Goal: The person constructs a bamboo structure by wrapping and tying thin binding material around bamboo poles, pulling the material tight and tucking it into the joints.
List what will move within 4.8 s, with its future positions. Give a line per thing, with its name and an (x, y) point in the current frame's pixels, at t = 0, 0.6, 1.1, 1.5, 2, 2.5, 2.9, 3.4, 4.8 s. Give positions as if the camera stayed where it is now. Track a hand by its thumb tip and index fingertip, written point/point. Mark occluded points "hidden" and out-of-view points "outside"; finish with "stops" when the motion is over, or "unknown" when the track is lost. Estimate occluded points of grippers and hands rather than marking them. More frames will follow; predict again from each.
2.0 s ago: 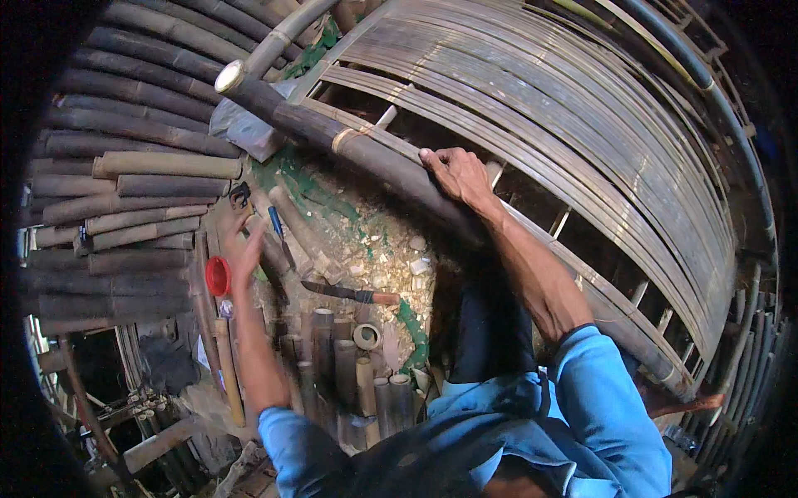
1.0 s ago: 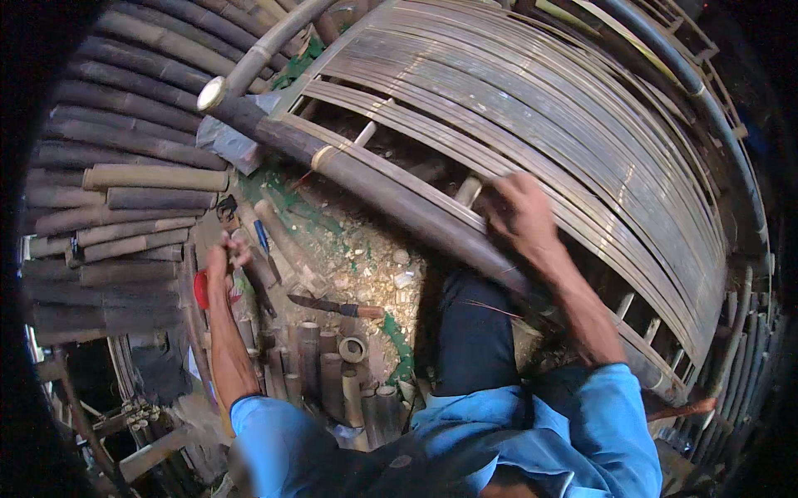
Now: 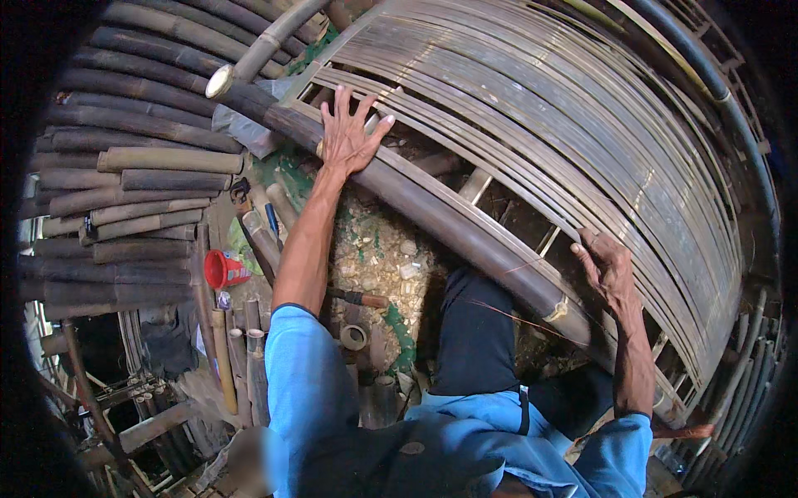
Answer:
long thin bamboo slat: (596, 258) (599, 275) (654, 331) (644, 342) (600, 298) (601, 299) (581, 288) (583, 284) (586, 290)
left hand: (389, 119)/(370, 94) (367, 120)/(360, 113) (539, 242)/(548, 220) (526, 226)/(519, 213) (540, 250)/(533, 235) (555, 264)/(550, 243) (514, 244)/(505, 209) (342, 115)/(333, 103) (122, 175)/(124, 162)
right hand: (577, 249)/(581, 233) (601, 292)/(617, 267) (671, 349)/(677, 350) (671, 363)/(662, 377) (665, 375)/(667, 375) (627, 321)/(635, 317) (593, 294)/(592, 291) (596, 295)/(599, 304) (456, 163)/(457, 149)

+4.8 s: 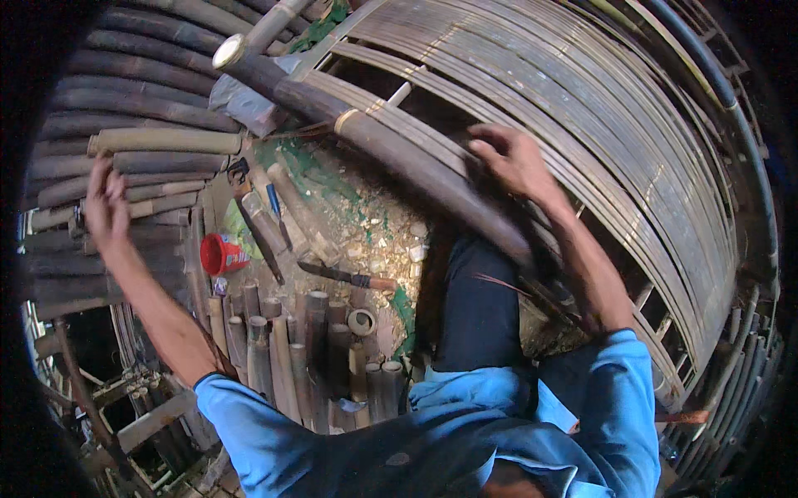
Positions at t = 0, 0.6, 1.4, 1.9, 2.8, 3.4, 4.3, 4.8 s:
thin copper-colored binding strand: (293, 132) (385, 121) (401, 107) (391, 99) (397, 188) (372, 116) (349, 112) (343, 117)
left hand: (104, 164)/(107, 150) (372, 103)/(378, 99) (387, 95)/(392, 90) (382, 105)/(390, 57) (101, 339)/(118, 320) (153, 334)/(149, 314) (270, 386)/(249, 360) (281, 403)/(258, 383)
right hand: (475, 145)/(473, 132) (387, 120)/(388, 113) (403, 106)/(400, 114) (408, 94)/(398, 105) (422, 138)/(436, 126) (421, 146)/(443, 151) (428, 144)/(438, 152) (426, 151)/(435, 157)

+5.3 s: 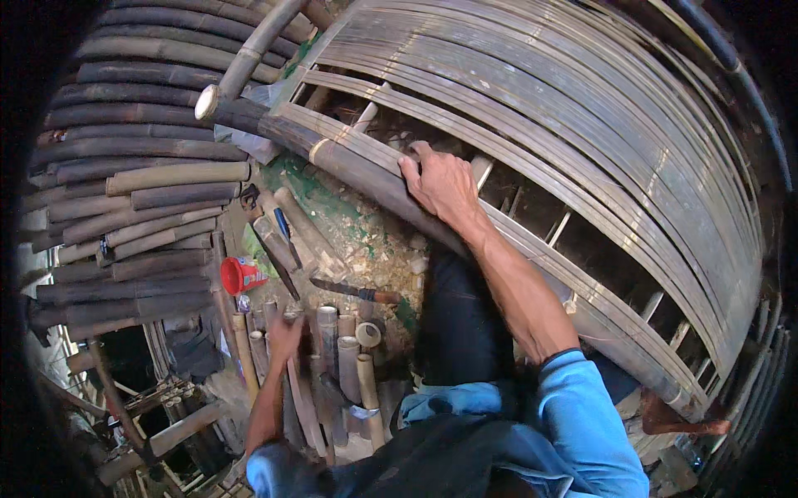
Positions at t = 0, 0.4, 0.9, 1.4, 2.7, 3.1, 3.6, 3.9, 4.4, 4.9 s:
thin copper-colored binding strand: (343, 134) (348, 138) (283, 194) (280, 179) (333, 133) (333, 133) (333, 133) (333, 133) hidden hidden
thin copper-colored binding strand: hidden hidden hidden hidden (523, 253) (523, 253) (514, 250) (455, 263) (496, 228) (512, 215)
left hand: (292, 328)/(274, 315) (341, 178)/(332, 169) (207, 260)/(222, 275) (176, 229)/(187, 246) (487, 311)/(459, 276) (484, 330)/(441, 297) (491, 267)/(450, 238) (360, 273)/(379, 265) (490, 180)/(496, 171) (527, 201)/(533, 191)
right hand: (398, 165)/(412, 154) (360, 153)/(391, 111) (362, 154)/(379, 136) (375, 152)/(390, 160) (607, 279)/(608, 284) (612, 281)/(614, 281) (600, 280)/(602, 283) (600, 279)/(600, 276) (549, 231)/(547, 206) (570, 236)/(560, 232)

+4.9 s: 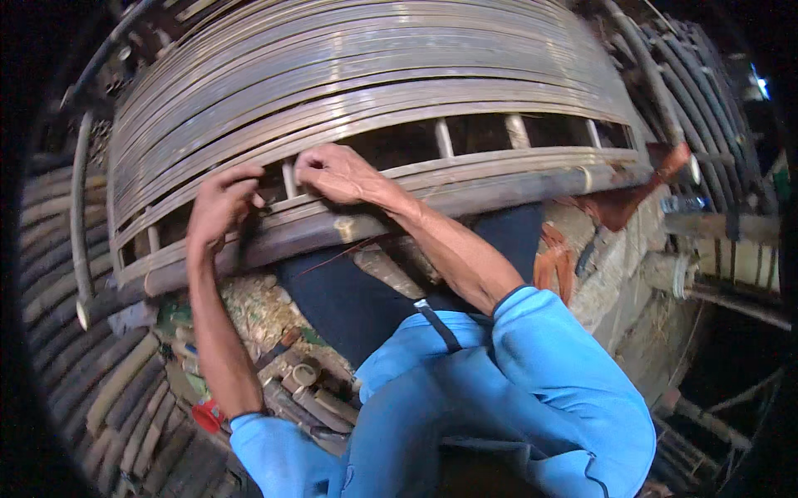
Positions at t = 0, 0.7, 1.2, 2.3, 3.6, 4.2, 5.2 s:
thin copper-colored binding strand: (277, 199) (235, 243) (275, 220) (264, 225) stops
thin copper-colored binding strand: (337, 255) (337, 255) (337, 255) (407, 211) (440, 173) (478, 160) (451, 242)
left hand: (250, 187)/(258, 174) (163, 386)/(161, 394) (203, 391)/(195, 394) (293, 295)/(259, 287) (417, 145)/(410, 147) (393, 193)/(380, 183) (413, 263)/(421, 259)
right hand: (299, 174)/(302, 176) (315, 142)/(319, 143) (324, 186)/(334, 181) (496, 145)/(499, 142) (448, 146)/(437, 139) (504, 167)/(503, 163) (409, 401)/(400, 387)

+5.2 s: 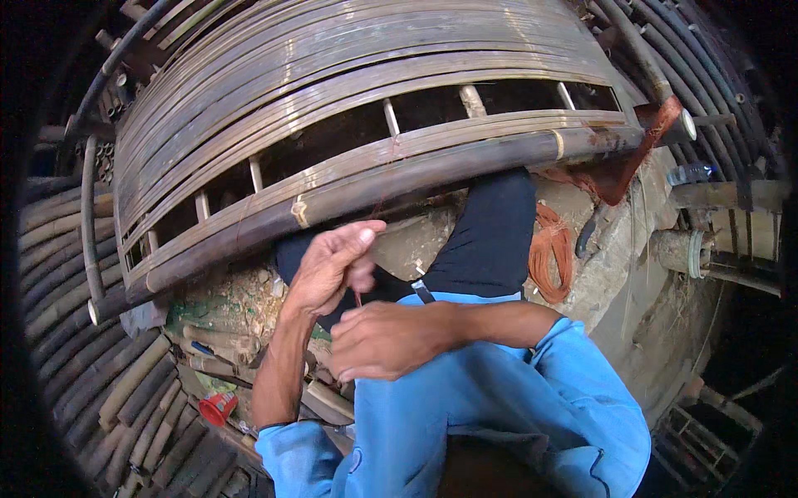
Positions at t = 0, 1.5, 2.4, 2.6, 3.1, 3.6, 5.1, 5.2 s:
thin copper-colored binding strand: (378, 212) hidden hidden hidden hidden hidden (503, 267) (503, 267)
thin copper-colored binding strand: hidden (586, 135) (543, 101) (534, 104) (572, 95) (595, 175) (583, 134) (584, 132)
left hand: (356, 238)/(372, 236) (476, 184)/(468, 173) (456, 103)/(451, 111) (517, 109)/(506, 109) (564, 112)/(563, 97) (423, 93)/(417, 85) (545, 117)/(527, 123) (543, 116)/(526, 123)
right hand: (350, 377)/(344, 363) (590, 136)/(624, 130) (617, 113)/(609, 107) (580, 109)/(570, 101) (593, 111)/(592, 108) (665, 234)/(663, 231) (636, 117)/(625, 120) (632, 124)/(620, 132)

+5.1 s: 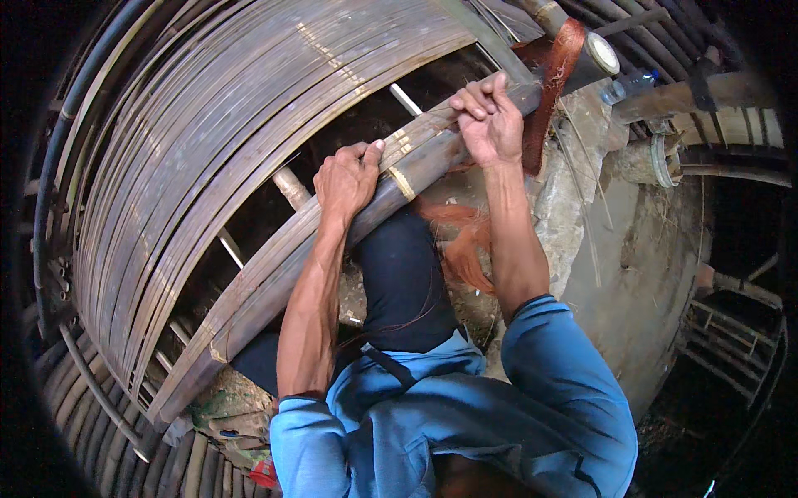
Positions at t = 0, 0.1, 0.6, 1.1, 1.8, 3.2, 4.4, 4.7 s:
long thin bamboo slat: (246, 195) (246, 195) (244, 202) (243, 200) (198, 277) (209, 296) (262, 236) (260, 236)
left hand: (378, 144)/(369, 153) (376, 144)/(367, 153) (295, 168)/(287, 156) (280, 293)/(279, 293) (196, 291)/(187, 286) (164, 371)/(153, 365) (223, 284)/(225, 298) (220, 285)/(220, 285)
right hand: (503, 77)/(486, 92) (498, 93)/(481, 114) (469, 169)/(480, 194) (465, 144)/(481, 140) (403, 85)/(413, 56) (334, 153)/(337, 122) (450, 87)/(463, 73) (448, 90)/(468, 84)

